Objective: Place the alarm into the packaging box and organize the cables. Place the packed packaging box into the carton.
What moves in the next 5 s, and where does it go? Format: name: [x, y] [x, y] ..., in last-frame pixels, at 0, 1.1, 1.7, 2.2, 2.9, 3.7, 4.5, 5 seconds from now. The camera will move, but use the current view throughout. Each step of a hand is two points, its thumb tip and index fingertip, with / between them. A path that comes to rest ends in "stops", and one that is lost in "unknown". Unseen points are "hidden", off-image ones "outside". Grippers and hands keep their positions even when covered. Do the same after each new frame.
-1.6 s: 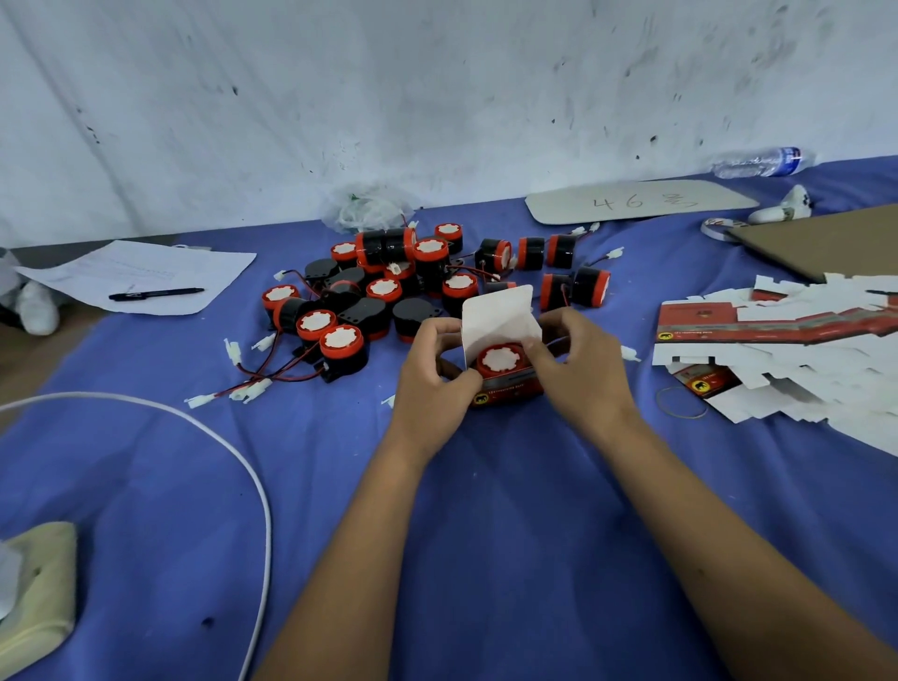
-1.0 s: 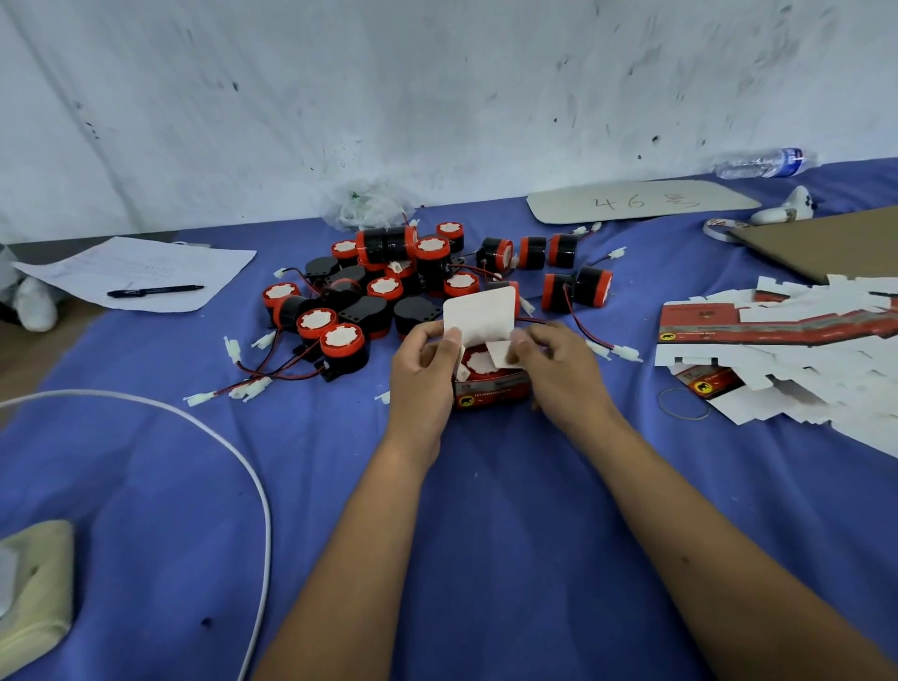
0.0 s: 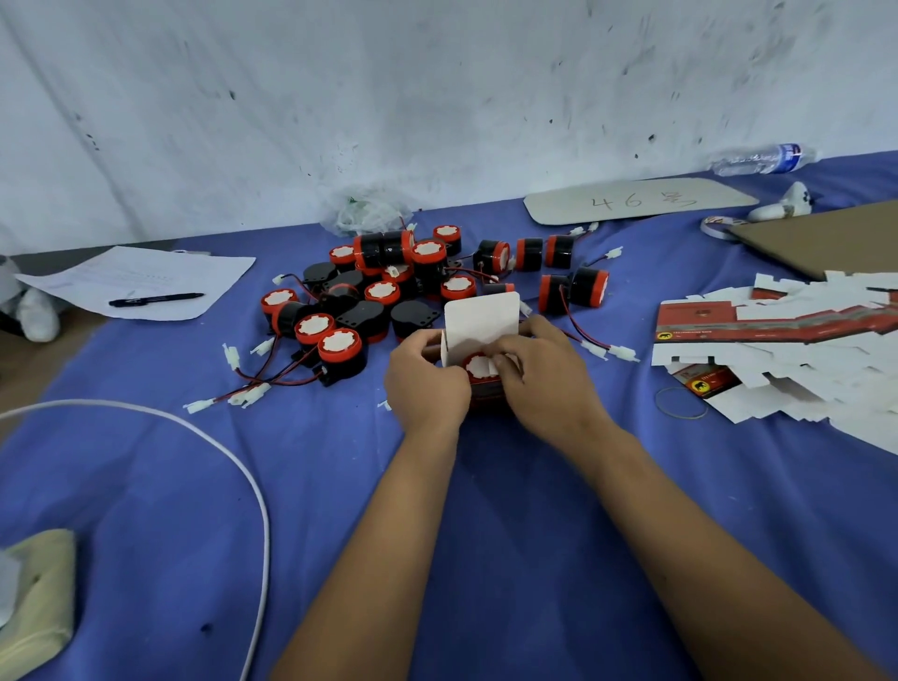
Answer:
red and white packaging box: [483, 362] [486, 387] [482, 389] [482, 384] [470, 377] [473, 378] [465, 371] [475, 370]
left hand: [447, 378]/[452, 335] [449, 389]/[476, 367] [475, 416]/[472, 356] [480, 414]/[473, 352] [475, 388]/[458, 335] [449, 383]/[461, 353] [454, 387]/[463, 379] [471, 394]/[460, 388]
right hand: [502, 355]/[486, 351] [480, 392]/[488, 375] [481, 389]/[477, 357] [475, 390]/[472, 349] [491, 379]/[460, 351] [488, 378]/[476, 351] [483, 384]/[481, 370] [493, 391]/[480, 382]

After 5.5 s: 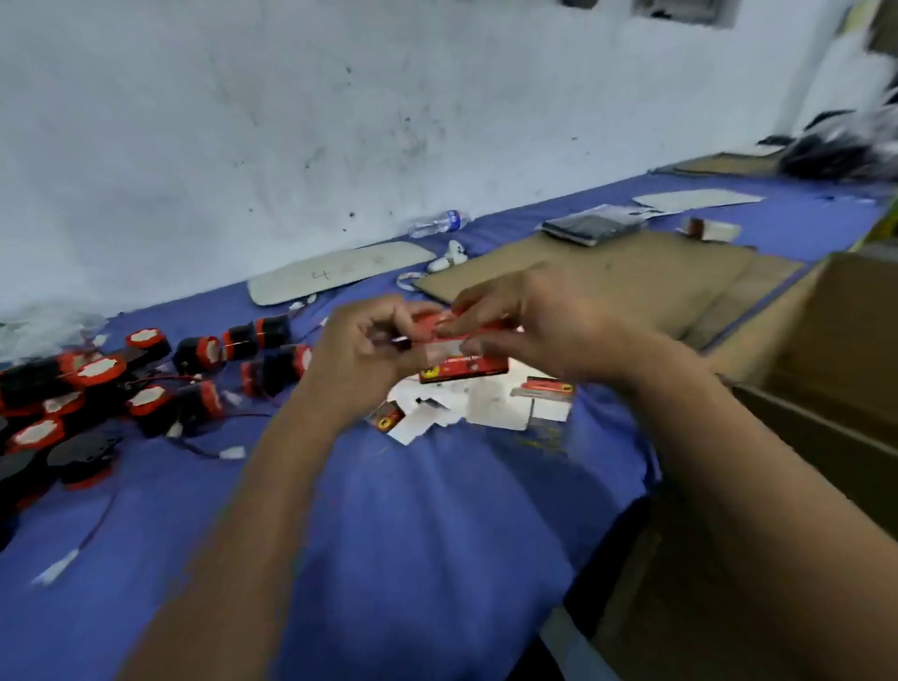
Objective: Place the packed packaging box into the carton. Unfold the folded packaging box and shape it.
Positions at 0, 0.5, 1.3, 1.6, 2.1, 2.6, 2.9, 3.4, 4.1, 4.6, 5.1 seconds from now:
red and white packaging box: [460, 348] [854, 418] hidden hidden hidden hidden hidden hidden hidden hidden hidden
red and white packaging box: [390, 370] [390, 370] [390, 370] [390, 370] [376, 370] [340, 328] [183, 484] [181, 446] [165, 491] [149, 476] [173, 458]
left hand: [447, 359]/[416, 353] [808, 376]/[813, 371] [735, 300]/[743, 311] [462, 356]/[464, 345] [303, 344]/[318, 360] [278, 358]/[296, 362] [126, 468]/[137, 456] [107, 494]/[90, 438] [168, 516]/[110, 411] [111, 459]/[98, 421] [103, 456]/[137, 430]
right hand: [468, 342]/[448, 331] [854, 395]/[825, 391] [800, 284]/[801, 293] [489, 304]/[484, 310] [371, 373]/[395, 376] [366, 292]/[376, 315] [170, 559]/[183, 390] [155, 453]/[174, 427] [147, 469]/[123, 506] [133, 488]/[143, 432] [174, 480]/[169, 405]

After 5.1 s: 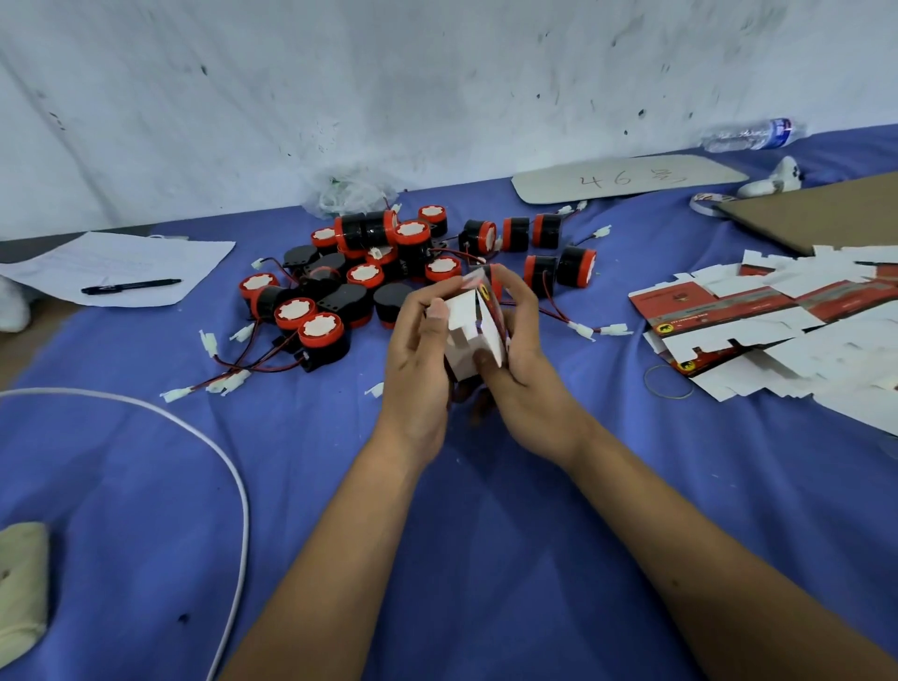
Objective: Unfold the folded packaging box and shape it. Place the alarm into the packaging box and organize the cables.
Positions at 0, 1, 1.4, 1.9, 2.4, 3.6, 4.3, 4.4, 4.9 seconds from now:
red and white packaging box: [474, 327] [469, 327] [483, 330] [501, 331] [477, 332] [464, 351] [470, 369] [465, 372] [468, 356]
red and black wired alarm: [539, 274] [539, 274] [539, 274] [539, 274] [539, 274] [497, 266] [469, 326] [463, 326] [473, 335]
left hand: [437, 305]/[463, 290] [468, 331]/[473, 272] [460, 321]/[469, 271] [471, 330]/[490, 287] [443, 315]/[458, 286] [426, 321]/[435, 333] [436, 337]/[465, 323] [430, 335]/[456, 332] [440, 344]/[465, 332]
right hand: [482, 348]/[495, 272] [462, 330]/[487, 306] [476, 322]/[480, 307] [494, 329]/[489, 310] [470, 348]/[475, 322] [530, 282]/[514, 250] [515, 336]/[503, 325] [483, 339]/[490, 342] [470, 342]/[489, 325]

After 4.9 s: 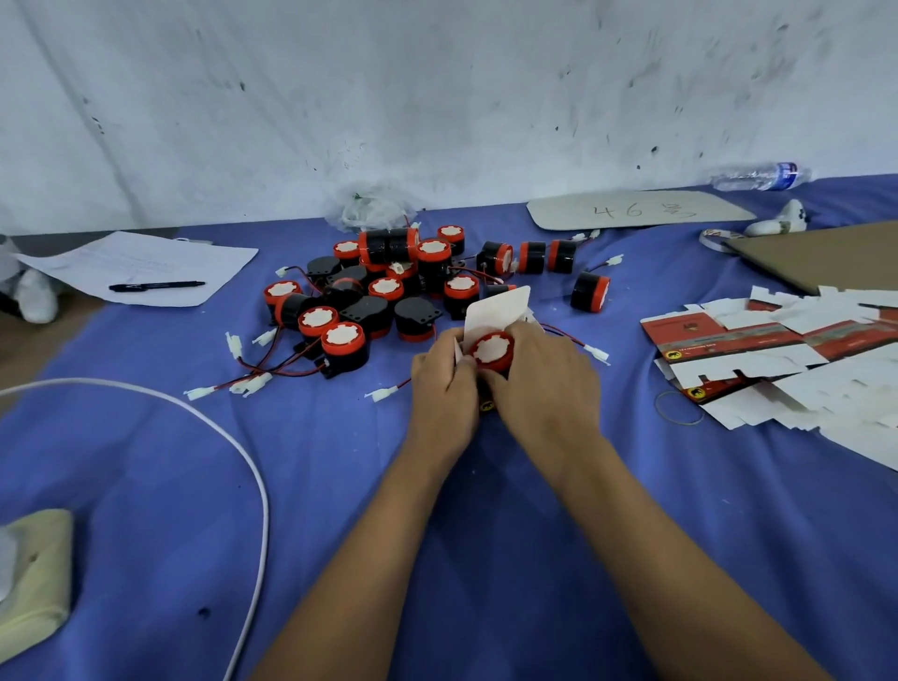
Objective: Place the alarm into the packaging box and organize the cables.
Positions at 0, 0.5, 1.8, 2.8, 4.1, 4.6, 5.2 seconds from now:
left hand: [460, 360]/[485, 349] [473, 358]/[472, 339] [485, 372]/[480, 360] [509, 396]/[500, 346] [455, 379]/[479, 353] [481, 396]/[479, 372] [489, 405]/[473, 342]
right hand: [490, 359]/[509, 343] [530, 355]/[518, 342] [478, 336]/[490, 349] [505, 356]/[485, 365] [501, 371]/[484, 351] [491, 389]/[489, 359] [502, 368]/[479, 347]

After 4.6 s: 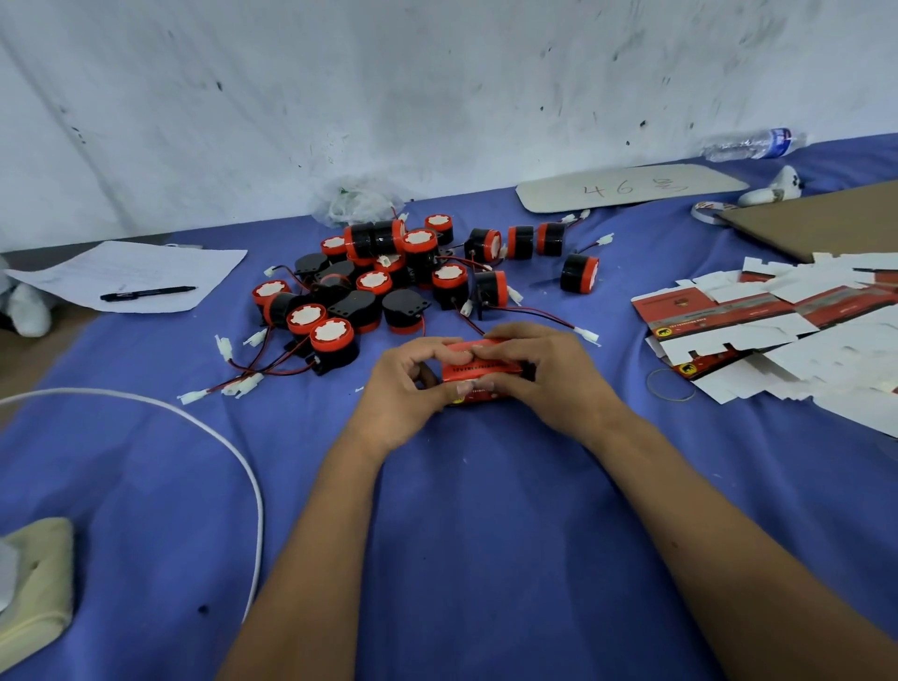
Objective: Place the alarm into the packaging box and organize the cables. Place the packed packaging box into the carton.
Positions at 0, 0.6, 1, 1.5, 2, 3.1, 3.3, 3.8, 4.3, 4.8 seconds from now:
red and white packaging box: [477, 372] [472, 370] [470, 367] [480, 368] [482, 363] [482, 367] [483, 371] [479, 372] [481, 363] [828, 279]
left hand: [470, 384]/[466, 360] [479, 392]/[459, 331] [475, 384]/[455, 339] [461, 372]/[463, 353] [472, 373]/[475, 352] [467, 370]/[460, 332] [454, 367]/[453, 355] [463, 374]/[454, 372] [473, 379]/[455, 375] [798, 289]/[778, 282]
right hand: [479, 376]/[476, 346] [488, 355]/[465, 335] [491, 363]/[460, 332] [500, 357]/[486, 338] [511, 360]/[499, 343] [484, 352]/[458, 340] [489, 364]/[474, 354] [483, 371]/[486, 365] [507, 379]/[482, 370] [851, 272]/[865, 273]

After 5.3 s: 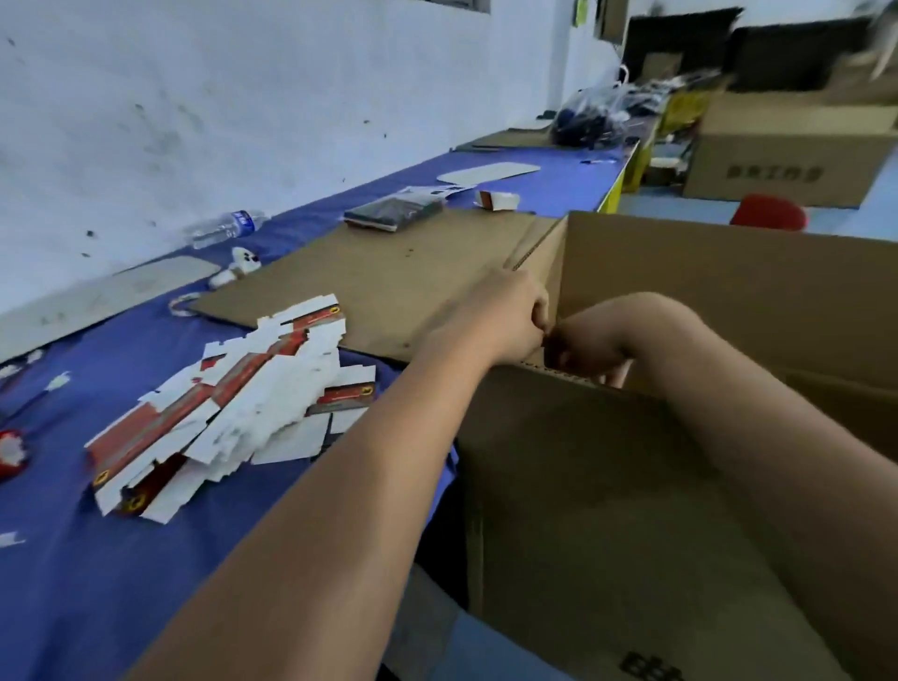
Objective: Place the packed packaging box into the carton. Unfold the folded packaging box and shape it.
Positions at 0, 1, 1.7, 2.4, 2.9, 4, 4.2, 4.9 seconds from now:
red and white packaging box: [154, 438] [189, 405] outside outside outside outside outside outside
left hand: [536, 332]/[542, 335] [90, 419]/[69, 416] outside outside outside outside outside outside
right hand: [566, 371]/[562, 371] [175, 393]/[186, 380] outside outside outside outside outside outside

